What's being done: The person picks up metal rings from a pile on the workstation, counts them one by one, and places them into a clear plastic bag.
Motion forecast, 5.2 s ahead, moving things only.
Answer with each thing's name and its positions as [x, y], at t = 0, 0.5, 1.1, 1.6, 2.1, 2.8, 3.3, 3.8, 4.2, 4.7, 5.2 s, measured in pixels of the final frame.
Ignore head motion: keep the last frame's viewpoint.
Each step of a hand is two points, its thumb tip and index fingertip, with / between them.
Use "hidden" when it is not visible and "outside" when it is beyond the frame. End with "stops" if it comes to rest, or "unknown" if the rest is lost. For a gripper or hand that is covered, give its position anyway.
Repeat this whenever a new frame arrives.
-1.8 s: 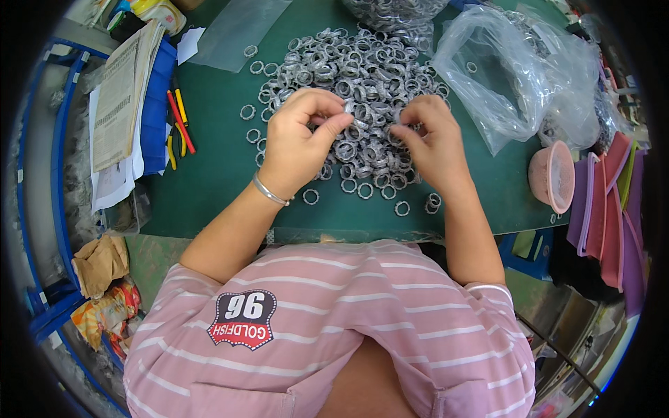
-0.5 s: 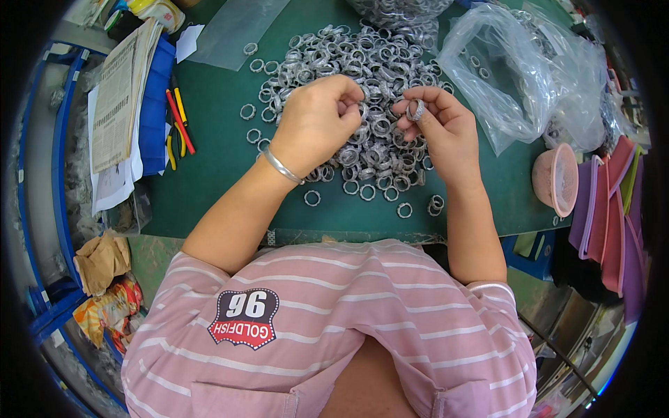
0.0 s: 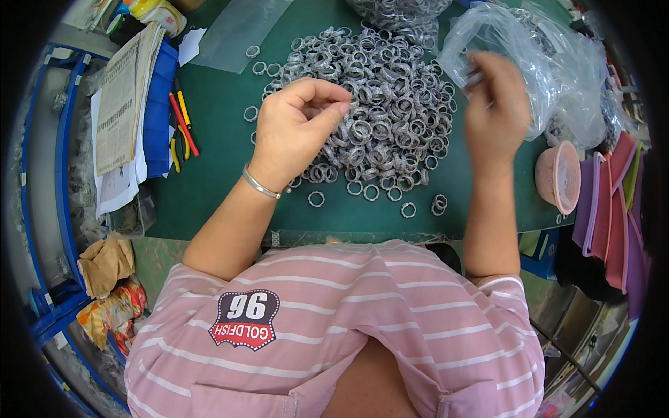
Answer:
silver metal ring: hidden [348, 114] [474, 71] hidden hidden hidden hidden hidden hidden hidden hidden
silver metal ring: hidden [399, 130] [480, 80] hidden hidden hidden hidden hidden hidden hidden hidden
silver metal ring: hidden hidden hidden [386, 113] [412, 122] [379, 129] hidden hidden hidden hidden hidden
silver metal ring: hidden hidden hidden hidden hidden hidden hidden [394, 124] [457, 79] hidden hidden
left hand: [346, 110]/[347, 98] [343, 110]/[346, 105] [332, 112]/[332, 103] [349, 139]/[346, 128] [357, 117]/[358, 112] [351, 119]/[363, 125] [343, 128]/[335, 118] [335, 109]/[341, 109] [335, 109]/[340, 114] [340, 137]/[336, 130] [328, 118]/[326, 114]
right hand: [480, 80]/[470, 56] [394, 127]/[389, 120] [483, 83]/[475, 56] [388, 122]/[393, 113] [416, 116]/[405, 108] [387, 132]/[370, 109] [409, 115]/[407, 107] [390, 125]/[377, 100] [451, 92]/[449, 68] [370, 122]/[375, 114] [457, 73]/[462, 63]

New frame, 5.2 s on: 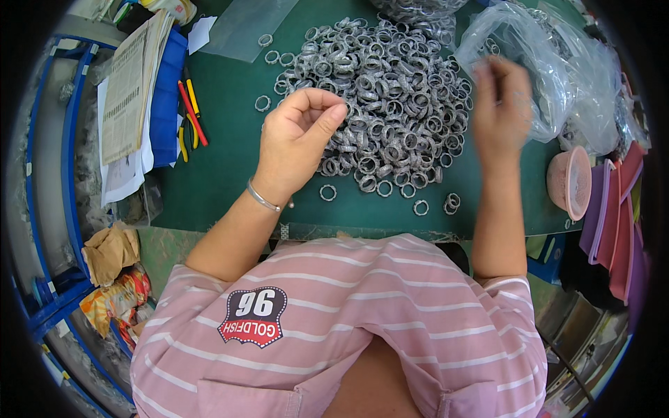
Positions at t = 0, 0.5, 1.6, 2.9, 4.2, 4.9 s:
left hand: [344, 111]/[342, 106] [358, 118]/[356, 111] [381, 91]/[380, 77] [351, 99]/[355, 88] [357, 99]/[365, 92] [361, 98]/[355, 89]
right hand: [476, 71]/[482, 61] [412, 136]/[410, 127] [407, 91]/[415, 79] [393, 109]/[391, 97] [379, 115]/[371, 94] [377, 90]/[385, 86]

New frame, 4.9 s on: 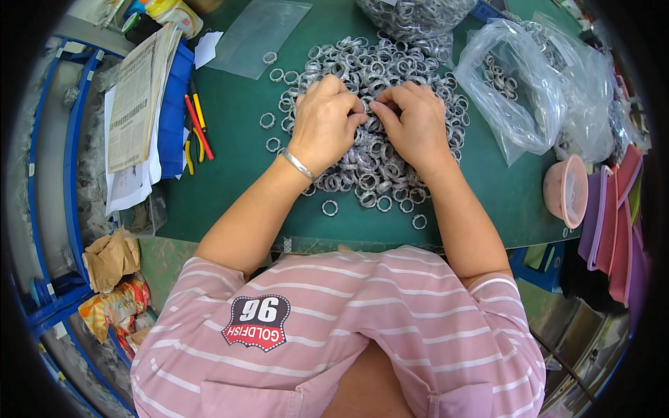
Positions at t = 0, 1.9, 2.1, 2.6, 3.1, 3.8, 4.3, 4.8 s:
silver metal ring: hidden hidden hidden hidden hidden [354, 135] [480, 81] hidden
left hand: [361, 117]/[355, 107] [353, 143]/[347, 134] [349, 128]/[344, 126] [346, 131]/[350, 122] [345, 134]/[346, 124] [343, 129]/[344, 121] [352, 140]/[350, 127] [358, 147]/[352, 142]
right hand: [376, 109]/[383, 104] [396, 155]/[390, 142] [505, 90]/[506, 71] [386, 142]/[379, 129] [502, 96]/[500, 69] [382, 127]/[380, 122] [477, 95]/[470, 67] [381, 137]/[374, 126]

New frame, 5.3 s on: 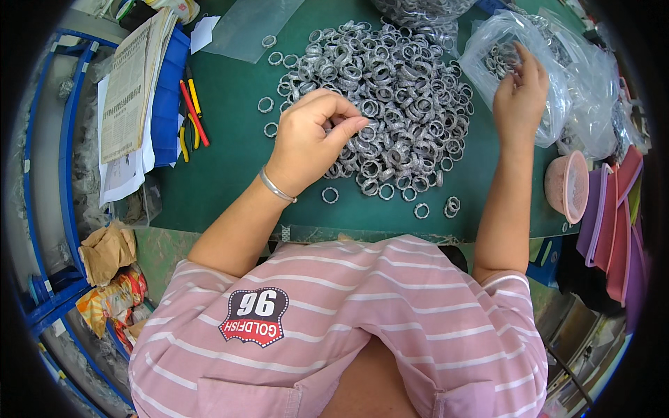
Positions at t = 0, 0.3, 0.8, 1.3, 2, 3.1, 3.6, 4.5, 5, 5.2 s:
silver metal ring: hidden hidden [377, 141] [390, 135] [385, 146] hidden hidden hidden hidden hidden
silver metal ring: hidden hidden hidden hidden hidden [361, 130] [262, 106] hidden hidden hidden
left hand: [363, 124]/[357, 116] [356, 127]/[359, 121] [362, 126]/[363, 118] [355, 119]/[366, 115] [356, 119]/[366, 117] [352, 127]/[355, 121] [273, 107]/[267, 92] [362, 122]/[369, 117] [372, 158]/[375, 146] [371, 145]/[370, 135]
right hand: [499, 71]/[497, 46] [396, 155]/[398, 143] [378, 135]/[374, 122] [386, 128]/[382, 118] [381, 143]/[375, 121] [408, 145]/[393, 131] [499, 87]/[499, 60] [406, 125]/[389, 104] [411, 139]/[412, 126] [417, 130]/[416, 120]

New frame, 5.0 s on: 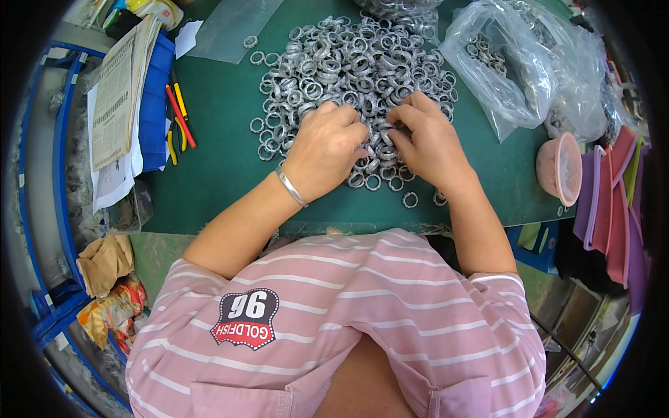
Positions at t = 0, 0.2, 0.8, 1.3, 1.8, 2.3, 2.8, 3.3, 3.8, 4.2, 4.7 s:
silver metal ring: hidden hidden hidden hidden [431, 67] [481, 49] hidden hidden hidden hidden hidden
silver metal ring: [410, 200] [410, 200] [410, 200] [410, 200] [410, 200] [410, 200] [410, 200] [410, 200] [403, 191] [397, 183] hidden
silver metal ring: hidden hidden hidden hidden [440, 199] [440, 199] [440, 199] [440, 199] [439, 201] [426, 194] [500, 112]
left hand: [359, 150]/[361, 137] [356, 136]/[354, 126] [343, 129]/[346, 120] [338, 129]/[341, 124] [340, 130]/[340, 126] [341, 133]/[341, 127] [340, 132]/[341, 127] [375, 157]/[379, 155] [395, 205]/[402, 197] [393, 179]/[398, 175] [383, 159]/[381, 148]
right hand: [396, 129]/[397, 116] [402, 119]/[400, 109] [372, 164]/[368, 149] [379, 147]/[370, 135] [433, 75]/[432, 65] [485, 56]/[481, 45] [458, 152]/[451, 142] [462, 154]/[456, 145] [443, 184]/[451, 171] [423, 187]/[411, 172] [476, 103]/[478, 92]

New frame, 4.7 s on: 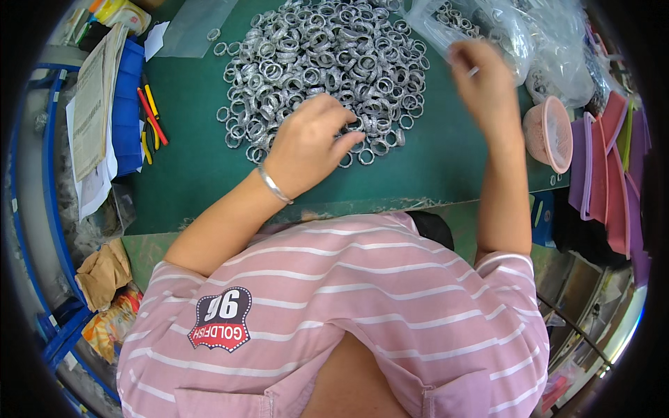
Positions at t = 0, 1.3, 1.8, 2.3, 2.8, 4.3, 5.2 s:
silver metal ring: hidden hidden hidden [292, 55] [291, 71] hidden hidden
left hand: [352, 134]/[349, 122] [326, 85]/[335, 70] [343, 105]/[348, 102] [290, 59]/[287, 45] [292, 67]/[296, 62] [301, 48]/[289, 20] [297, 84]/[300, 71]
right hand: [447, 68]/[450, 56] [402, 83]/[396, 67] [365, 110]/[347, 96] [432, 31]/[430, 17] [346, 74]/[330, 54] [433, 20]/[424, 3] [583, 75]/[582, 66]

